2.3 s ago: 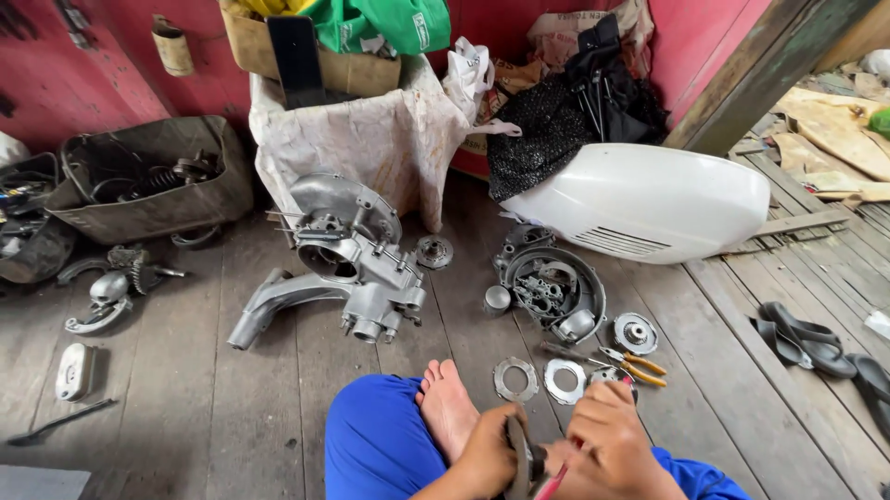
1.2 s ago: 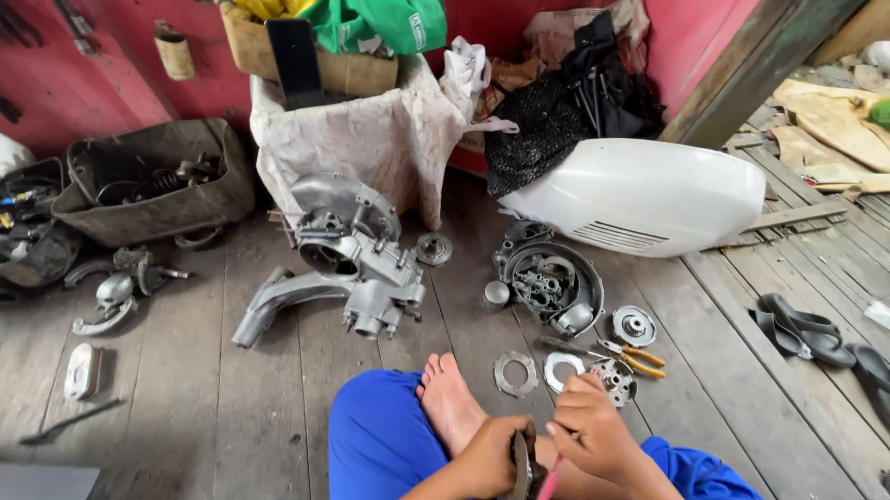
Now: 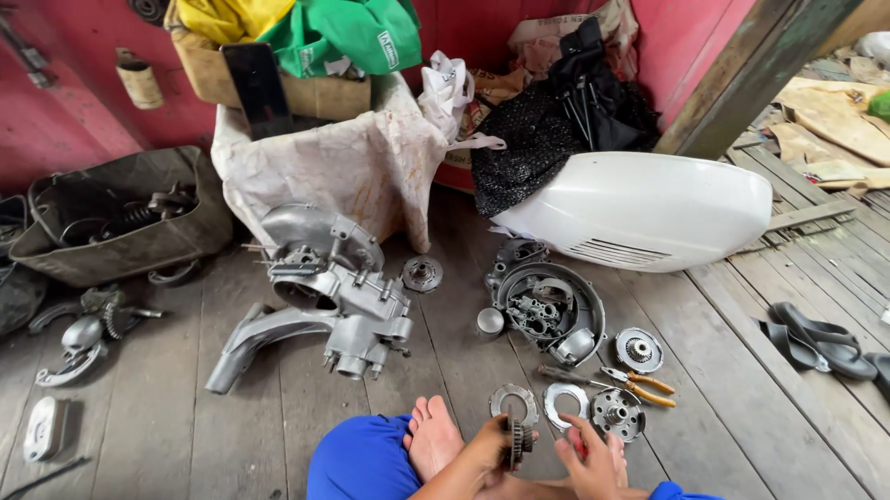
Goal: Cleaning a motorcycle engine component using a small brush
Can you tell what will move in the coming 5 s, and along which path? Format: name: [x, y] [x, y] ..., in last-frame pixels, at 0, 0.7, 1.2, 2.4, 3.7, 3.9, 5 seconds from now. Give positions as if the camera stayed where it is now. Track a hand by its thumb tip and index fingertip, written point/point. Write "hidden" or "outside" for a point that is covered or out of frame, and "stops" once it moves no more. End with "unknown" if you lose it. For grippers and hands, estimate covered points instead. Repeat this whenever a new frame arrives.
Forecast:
dark metal clutch gear with disc: [516, 439] [511, 428] [504, 427] [532, 490] outside outside outside
pink-red toothbrush: [577, 442] [565, 429] [555, 442] [574, 498] outside outside outside
left hand: [536, 433]/[519, 428] [525, 426]/[523, 420] [524, 414]/[513, 412] [524, 487]/[531, 458] [523, 491]/[527, 481] [525, 499]/[529, 479] outside/[526, 489]
right hand: [557, 440]/[557, 417] [577, 433]/[571, 432] [561, 464]/[559, 460] outside outside outside outside

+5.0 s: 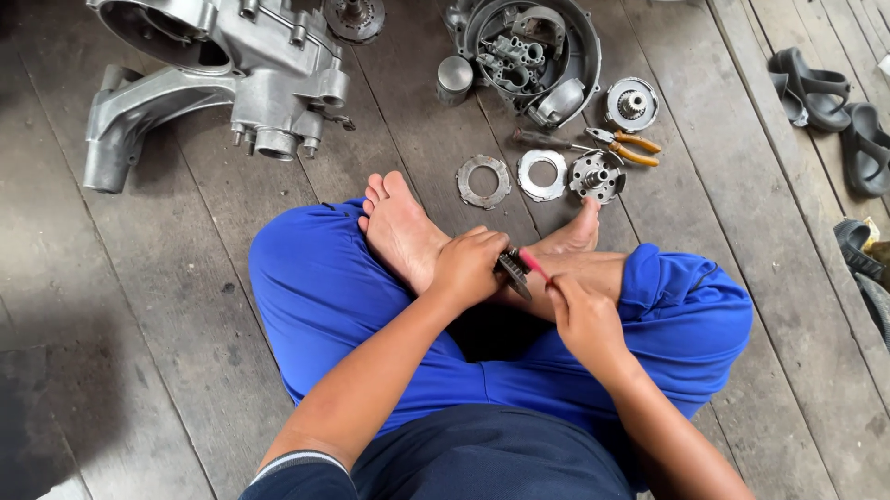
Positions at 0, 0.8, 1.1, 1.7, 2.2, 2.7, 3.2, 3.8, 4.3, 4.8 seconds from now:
dark metal clutch gear with disc: [513, 271] [512, 268] [513, 267] [506, 266] [503, 267] [511, 233] [492, 228] [491, 237] [514, 224] [495, 224]
pink-red toothbrush: [547, 279] [554, 279] [553, 279] [535, 292] [540, 246] [556, 251] [544, 245] [533, 246] [567, 243] [552, 238]
left hand: [499, 276]/[499, 257] [496, 272]/[497, 254] [497, 270]/[497, 253] [495, 267]/[497, 250] [506, 261]/[510, 233] [527, 252]/[515, 228] [506, 252]/[488, 217] [489, 248]/[482, 214] [518, 249]/[502, 195] [524, 239]/[490, 190]
right hand: [550, 290]/[550, 287] [552, 296]/[551, 296] [553, 291]/[552, 292] [535, 306]/[536, 307] [518, 273]/[526, 239] [539, 250]/[538, 231] [548, 255]/[544, 248] [539, 251]/[533, 243] [538, 247]/[546, 240] [565, 261]/[557, 232]

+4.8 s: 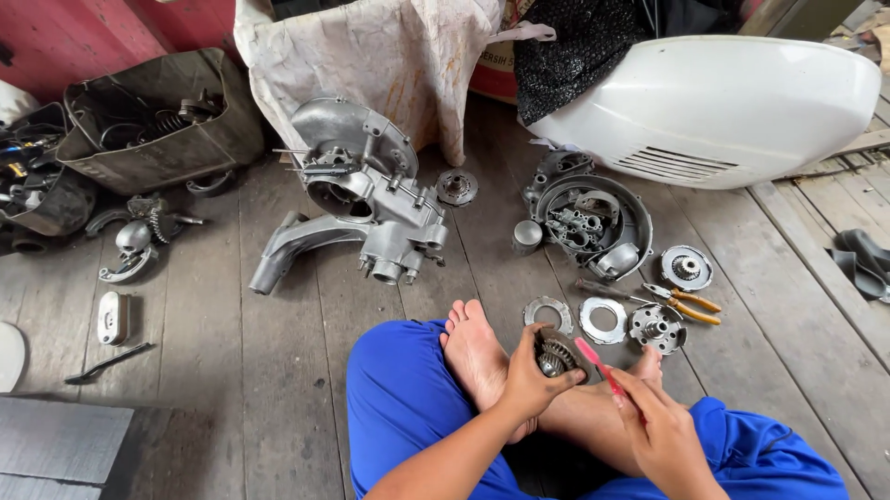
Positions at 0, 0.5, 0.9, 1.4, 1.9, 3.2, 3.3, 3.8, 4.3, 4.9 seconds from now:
dark metal clutch gear with disc: [555, 356] [561, 354] [560, 356] [561, 357] [561, 355] [565, 350] [565, 354] [558, 356] [541, 334] [547, 336]
pink-red toothbrush: [608, 375] [584, 383] [593, 370] [601, 373] [596, 370] [605, 370] [598, 388] [599, 413] [590, 366] [594, 360]
left hand: [581, 372]/[551, 326] [579, 371]/[548, 322] [577, 376]/[550, 326] [580, 374]/[551, 328] [577, 375]/[550, 329] [581, 370]/[554, 323] [579, 370]/[553, 323] [571, 364]/[544, 323] [539, 324]/[531, 320] [553, 339]/[538, 323]
right hand: [621, 398]/[612, 370] [607, 403]/[595, 383] [603, 401]/[594, 384] [614, 402]/[603, 393] [610, 399]/[603, 386] [622, 391]/[612, 371] [616, 400]/[605, 383] [614, 409]/[602, 392] [592, 385]/[587, 367] [594, 387]/[587, 373]

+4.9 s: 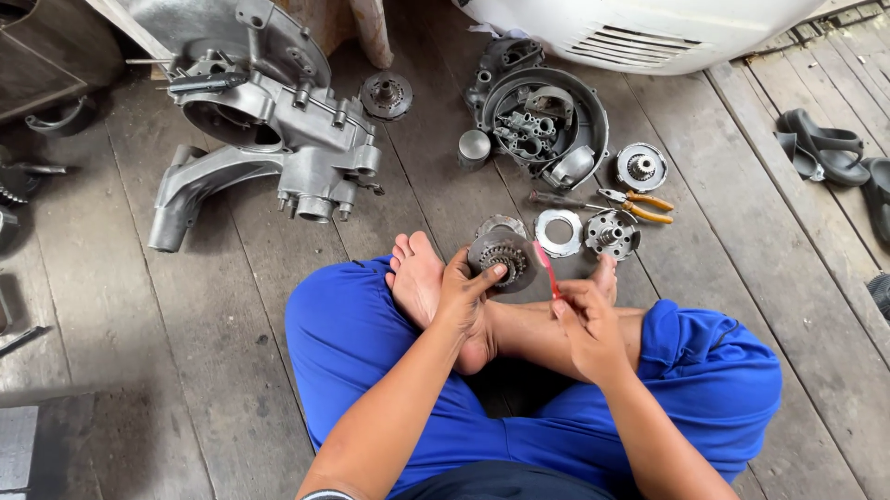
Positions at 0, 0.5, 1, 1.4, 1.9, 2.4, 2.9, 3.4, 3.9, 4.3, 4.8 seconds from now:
dark metal clutch gear with disc: [502, 261] [501, 265] [499, 265] [509, 271] [511, 280] [513, 285] [510, 271] [498, 283] [516, 297] stops
pink-red toothbrush: [552, 281] [565, 280] [554, 287] [557, 292] [559, 283] [569, 282] [552, 277] [553, 280] [582, 295] [588, 276] [580, 286]
left hand: [508, 264]/[491, 248] [509, 272]/[488, 252] [509, 274]/[488, 251] [528, 287]/[503, 259] [525, 289]/[507, 268] [524, 293]/[510, 273] [506, 275]/[494, 264] [479, 270]/[496, 247] [523, 307]/[522, 263] [525, 318]/[524, 268] [528, 316]/[527, 269]
right hand: [553, 308]/[545, 295] [565, 308]/[555, 293] [560, 316]/[551, 302] [568, 301]/[559, 288] [569, 287]/[563, 281] [562, 287]/[557, 283] [515, 303]/[536, 266] [530, 307]/[538, 278] [564, 279]/[580, 300] [571, 267]/[581, 285] [564, 269]/[577, 288]

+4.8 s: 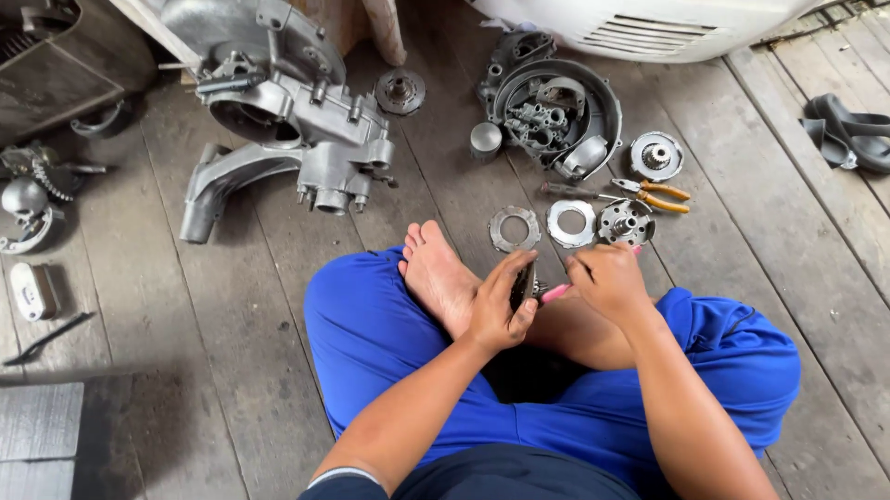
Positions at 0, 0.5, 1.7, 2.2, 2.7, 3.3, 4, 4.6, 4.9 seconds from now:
dark metal clutch gear with disc: [526, 285] [523, 275] [499, 262] [516, 269] [516, 273] [523, 273] [525, 265] stops
pink-red toothbrush: [590, 274] [601, 253] [567, 281] [585, 287] [576, 296] [610, 275] [605, 255] stops
left hand: [535, 300]/[534, 254] [520, 286]/[528, 247] [476, 243]/[502, 226] [502, 252]/[520, 234] [502, 251]/[530, 238] [513, 268]/[525, 233] [533, 283]/[512, 230] [549, 294]/[511, 229] [534, 277]/[521, 233]
right hand: [574, 256]/[587, 275] [593, 237]/[600, 258] [596, 296]/[585, 282] [592, 291]/[585, 287] [585, 303]/[570, 295] [639, 268]/[614, 271] [642, 244]/[621, 247] [657, 235]/[635, 239] [652, 234]/[629, 238]

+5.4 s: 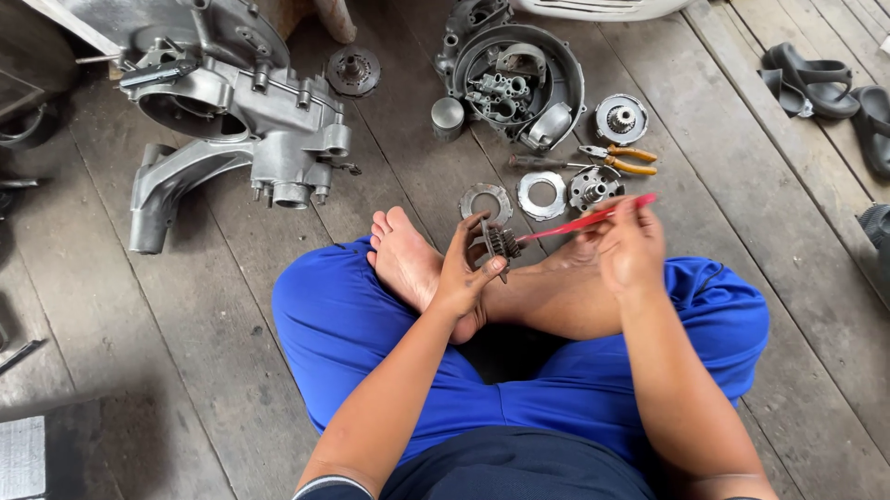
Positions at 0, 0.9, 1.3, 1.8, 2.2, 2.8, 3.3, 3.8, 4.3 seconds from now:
dark metal clutch gear with disc: [498, 244] [507, 249] [511, 252] [514, 255] [499, 252] [501, 259] [507, 266] [500, 257] [501, 256]
pink-red toothbrush: [584, 221] [572, 225] [580, 225] [583, 225] [577, 231] [582, 236] stops
left hand: [503, 255]/[487, 211] [531, 279]/[493, 217] [536, 280]/[503, 225] [539, 285]/[502, 221] [489, 243]/[497, 220] [496, 244]/[521, 244] [499, 253]/[526, 248] [486, 239]/[515, 234] [486, 242]/[514, 237]
right hand: [625, 202]/[603, 206] [610, 200]/[588, 210] [610, 203]/[589, 214] [612, 206]/[590, 215] [608, 219]/[583, 223] [604, 224]/[575, 235] [616, 224]/[586, 233] [626, 223]/[591, 229] [616, 227]/[587, 230]

